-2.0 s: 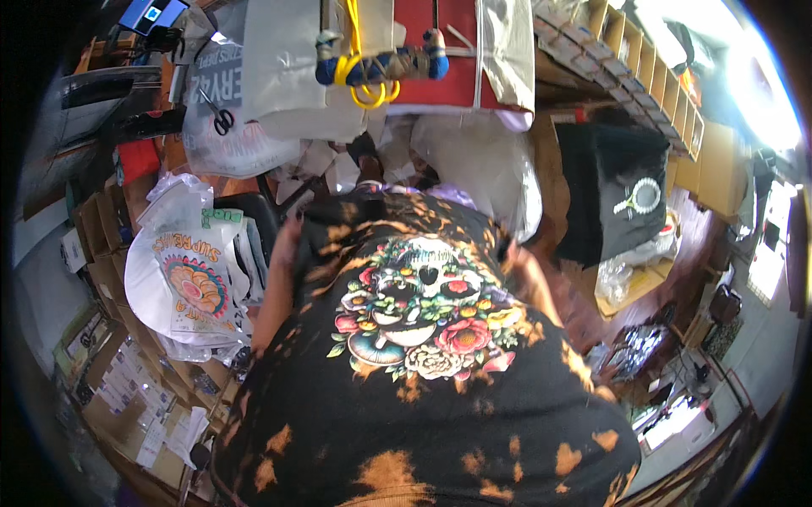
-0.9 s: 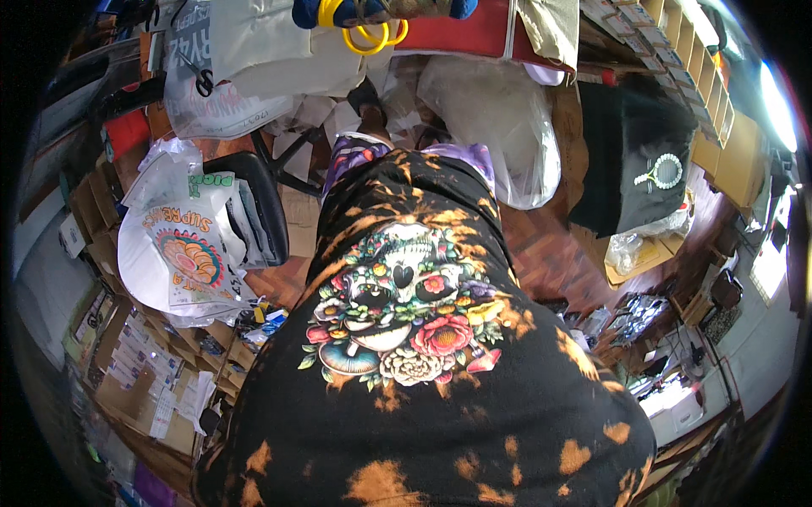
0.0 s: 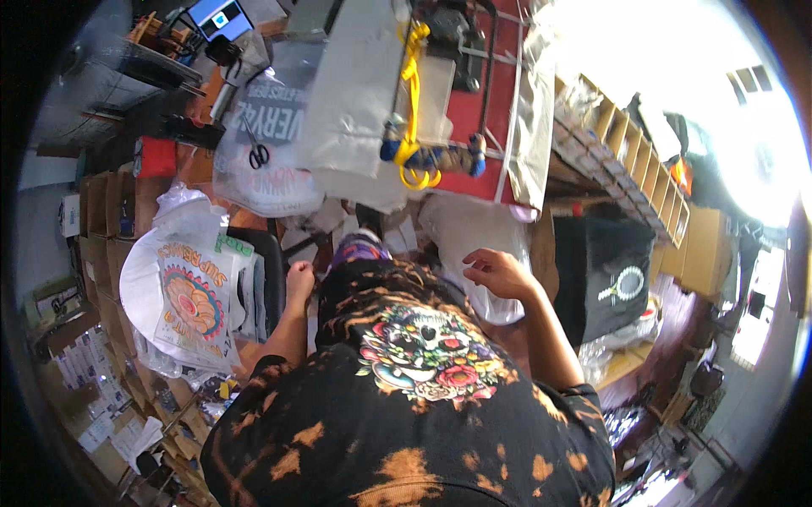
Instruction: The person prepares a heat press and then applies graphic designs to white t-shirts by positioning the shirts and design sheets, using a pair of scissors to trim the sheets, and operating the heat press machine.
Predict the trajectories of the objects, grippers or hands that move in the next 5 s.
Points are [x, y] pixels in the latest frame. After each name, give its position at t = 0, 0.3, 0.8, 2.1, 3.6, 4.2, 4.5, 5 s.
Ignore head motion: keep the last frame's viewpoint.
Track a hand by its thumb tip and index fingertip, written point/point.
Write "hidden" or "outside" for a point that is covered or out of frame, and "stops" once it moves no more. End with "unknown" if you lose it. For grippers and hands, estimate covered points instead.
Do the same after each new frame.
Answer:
red heat press upper platen with handle: [429, 108] [429, 108] [448, 83] outside outside stops
white t-shirt with Lechon Kawali print: hidden hidden [343, 30] [343, 30] [740, 257] [646, 313] [618, 286] [618, 286]
left hand: [308, 265]/[311, 265] [310, 160]/[311, 147] [375, 124]/[383, 110] [304, 213]/[308, 218] unknown
right hand: [466, 275]/[469, 264] [431, 165]/[443, 145] [390, 186]/[428, 180] unknown

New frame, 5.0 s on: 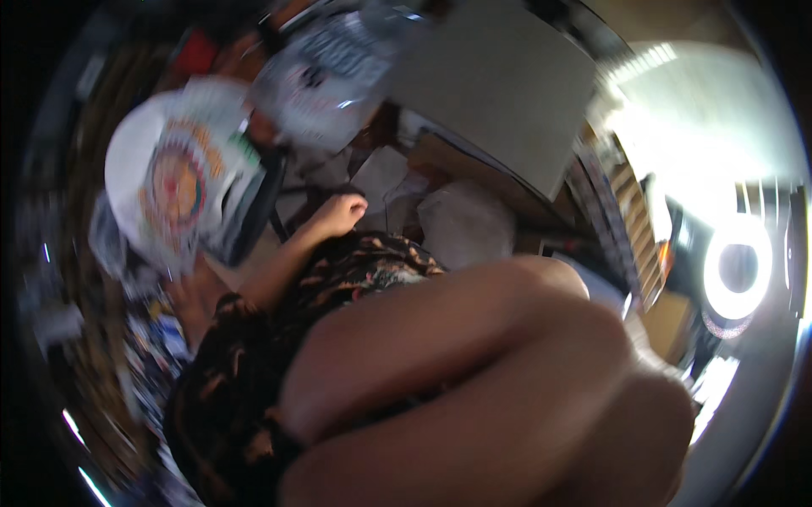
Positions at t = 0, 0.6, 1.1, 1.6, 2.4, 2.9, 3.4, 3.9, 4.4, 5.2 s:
plain white t-shirt: hidden hidden [186, 179] [164, 165] [335, 146] [389, 240] [411, 249] [437, 226] [483, 131] [500, 98]
transfer sheet with round orange and teal design: [178, 188] [174, 195] [127, 187] [138, 225] [184, 179] stops
paper shirt insert: hidden hidden hidden hidden hidden [405, 208] [321, 189] hidden hidden hidden
left hand: [359, 212]/[359, 209] [222, 186]/[211, 160] [125, 211]/[122, 206] [141, 204]/[134, 191] [348, 212]/[352, 203] [354, 221]/[356, 216] [395, 249]/[407, 213] [372, 207]/[372, 201] [368, 68]/[371, 61] [394, 65]/[394, 69]
right hand: [403, 490]/outside [251, 151]/[250, 154] [208, 154]/[221, 135] [199, 129]/[196, 127] [421, 189]/[435, 150] [426, 230]/[446, 228] [439, 259]/[448, 255] [506, 273]/[513, 263] [613, 238]/[617, 236] [577, 183]/[572, 181]

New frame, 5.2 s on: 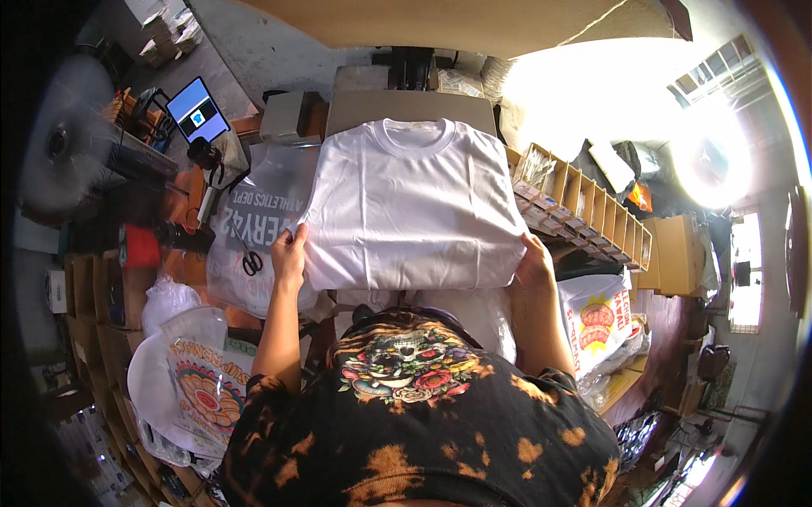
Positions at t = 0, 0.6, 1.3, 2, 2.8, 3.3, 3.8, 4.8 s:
plain white t-shirt: [412, 209] [411, 224] stops
left hand: [305, 228]/[307, 228] [310, 192]/[306, 183] [310, 148]/[307, 145] [408, 149]/[416, 141] [397, 153]/[396, 150] [364, 158]/[373, 143] [273, 222]/[275, 214] [275, 242]/[276, 234]
right hand: [524, 234]/[519, 235] [520, 263]/[532, 260] [468, 225]/[476, 212] [432, 162]/[433, 153] [438, 159]/[433, 147] [515, 187]/[517, 184] [550, 178]/[548, 181] [557, 184]/[554, 179]

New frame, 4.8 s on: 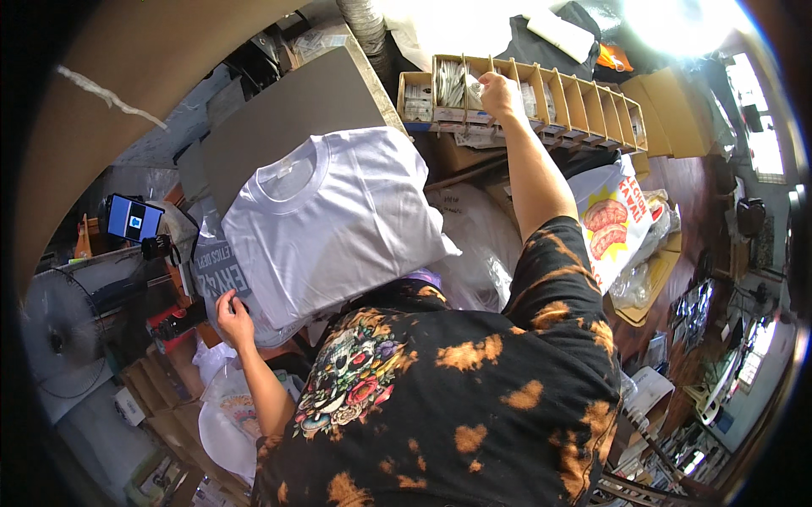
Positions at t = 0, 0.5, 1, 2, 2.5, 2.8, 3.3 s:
small neck label transfer: [476, 89] [482, 93] [474, 69] [326, 164] [331, 165] [327, 167] [323, 166]
left hand: [234, 299]/[232, 292] [238, 295]/[235, 288] [232, 283]/[231, 275] [290, 201]/[280, 202] [301, 211]/[294, 206] [302, 210]/[301, 193] unknown
right hand: [486, 87]/[481, 82] [479, 95]/[485, 91] [481, 67]/[479, 61] [338, 178]/[336, 169] [340, 184]/[341, 177] [333, 191]/[321, 179] [328, 198]/[314, 187]

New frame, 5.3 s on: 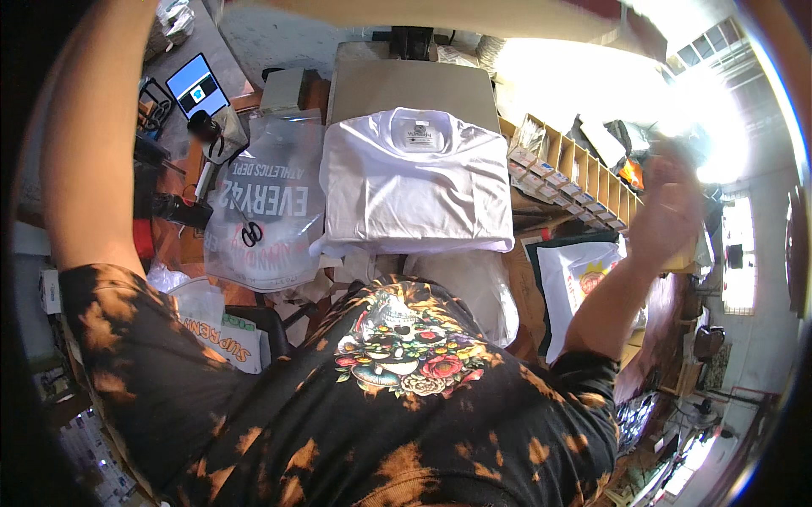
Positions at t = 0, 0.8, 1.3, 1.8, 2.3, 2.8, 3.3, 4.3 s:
red heat press upper platen with handle: [469, 15] [434, 148] [413, 165] [425, 168] [430, 148] [432, 147] [461, 155] [466, 159]
left hand: outside [556, 223]/[550, 170] [552, 258]/[540, 220] [550, 237]/[540, 214] [476, 202]/[482, 192] [187, 113]/[186, 116] [183, 69]/[183, 75] [206, 114]/[197, 109]
right hand: [651, 160]/[656, 149] [473, 251]/[469, 238] [480, 232]/[484, 216] [474, 226]/[481, 209] [443, 226]/[455, 210] [447, 242]/[470, 231] [477, 256]/[487, 245] [487, 260]/[493, 246]

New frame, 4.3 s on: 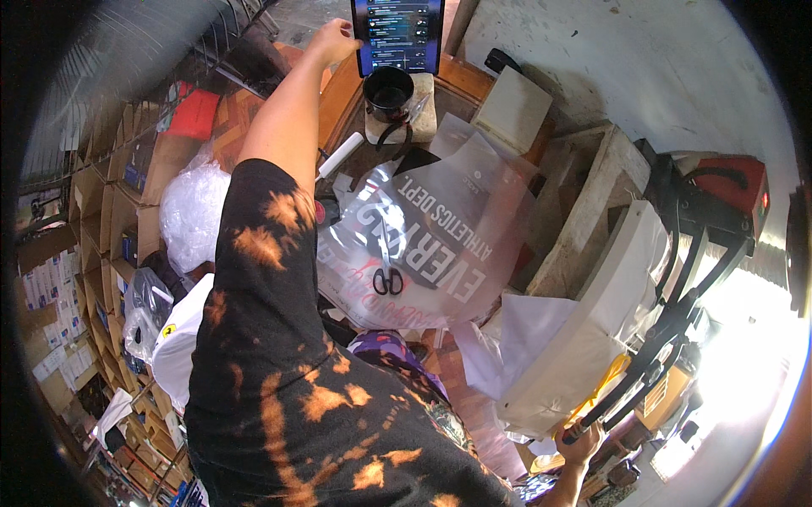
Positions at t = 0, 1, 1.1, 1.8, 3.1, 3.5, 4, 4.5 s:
red heat press upper platen with handle: [609, 336] [611, 337] [613, 335] [615, 338] [616, 338] [605, 332] [612, 346] [619, 351]
left hand: [360, 44]/[348, 26] [373, 32]/[361, 22] [368, 31]/[356, 22] [370, 27]/[359, 21] [373, 50]/[363, 41] [353, 19]/[341, 19] [474, 344]/[491, 336] unknown

